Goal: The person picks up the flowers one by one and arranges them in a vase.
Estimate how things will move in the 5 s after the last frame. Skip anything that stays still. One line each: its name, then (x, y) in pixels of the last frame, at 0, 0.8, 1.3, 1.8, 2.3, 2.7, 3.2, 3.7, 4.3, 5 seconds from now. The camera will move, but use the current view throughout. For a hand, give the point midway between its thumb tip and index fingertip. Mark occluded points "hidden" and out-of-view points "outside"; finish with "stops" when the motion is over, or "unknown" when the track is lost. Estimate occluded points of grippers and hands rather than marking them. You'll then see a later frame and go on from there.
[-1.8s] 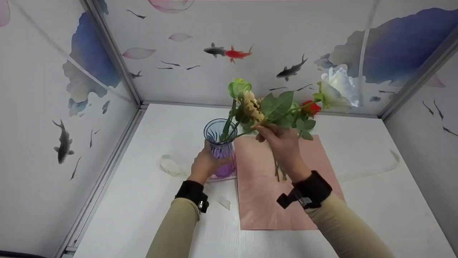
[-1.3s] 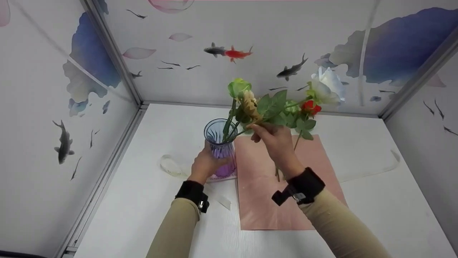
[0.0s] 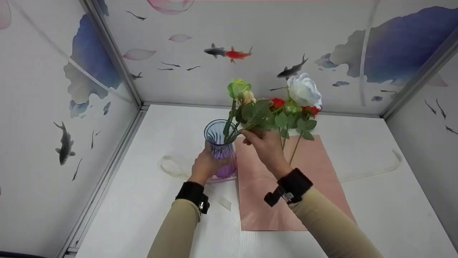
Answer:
pale blue-white rose: (283, 109) (272, 111) (271, 112) (269, 110) (267, 111) (269, 112) (265, 101) (254, 92) (260, 99) (262, 113)
right hand: (246, 129) (240, 130) (239, 132) (240, 136) (239, 131) (239, 131) (237, 127) (233, 123) (237, 128) (276, 139)

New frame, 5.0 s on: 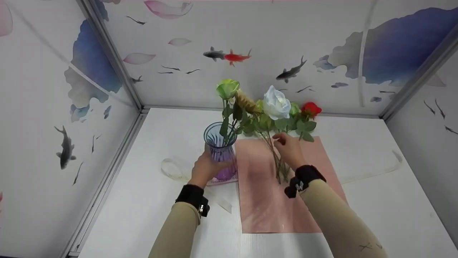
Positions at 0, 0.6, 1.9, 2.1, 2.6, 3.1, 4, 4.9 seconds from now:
red rose: (303, 129) (303, 129) (303, 129) (303, 129) (303, 129) (312, 132) (311, 132) (308, 131)
right hand: (276, 140) (295, 150) (292, 164) (292, 163) (294, 168) (294, 170) (299, 169) (300, 167)

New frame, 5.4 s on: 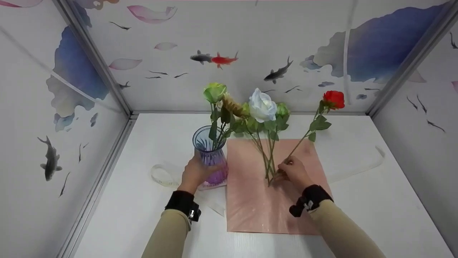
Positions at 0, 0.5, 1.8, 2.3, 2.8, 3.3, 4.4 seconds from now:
red rose: (313, 125) (318, 120) (324, 116) (324, 112) (320, 108) (302, 109) (281, 121)
right hand: (283, 165) (277, 155) (249, 147) (239, 144) (235, 141) (231, 141) (225, 146)

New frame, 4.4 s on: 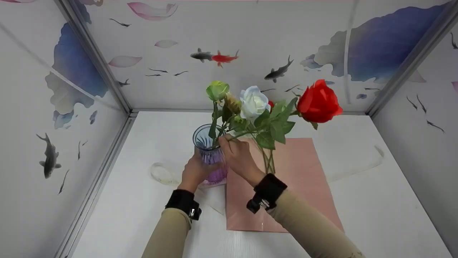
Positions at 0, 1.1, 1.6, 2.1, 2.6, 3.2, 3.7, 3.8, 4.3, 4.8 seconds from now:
red rose: (282, 120) (272, 118) (245, 123) (219, 127) (223, 123) (238, 114) (232, 105) (231, 102) (225, 105) (225, 106)

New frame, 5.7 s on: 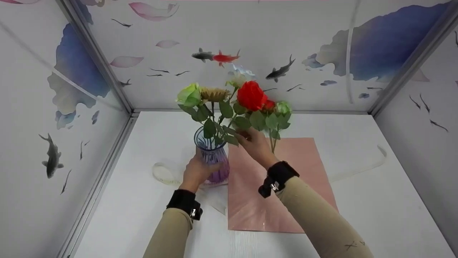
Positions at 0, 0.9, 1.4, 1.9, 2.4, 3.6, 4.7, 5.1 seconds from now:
red rose: (270, 125) (270, 125) (270, 125) (270, 125) (270, 125) (274, 134) (266, 145) (266, 145)
right hand: (240, 134) (280, 147) (287, 155) (283, 158) (281, 160) (272, 162) (262, 165) (260, 160)

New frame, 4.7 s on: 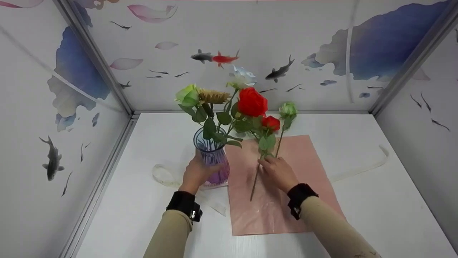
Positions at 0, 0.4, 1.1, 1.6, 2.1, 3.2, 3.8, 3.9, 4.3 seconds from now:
red rose: (266, 145) (266, 146) (271, 141) (286, 126) (301, 129) (325, 120) (317, 118) (312, 118) (303, 119)
right hand: (262, 166) (260, 161) (273, 154) (283, 140) (287, 130) (317, 117) (300, 119) (294, 120) (282, 123)

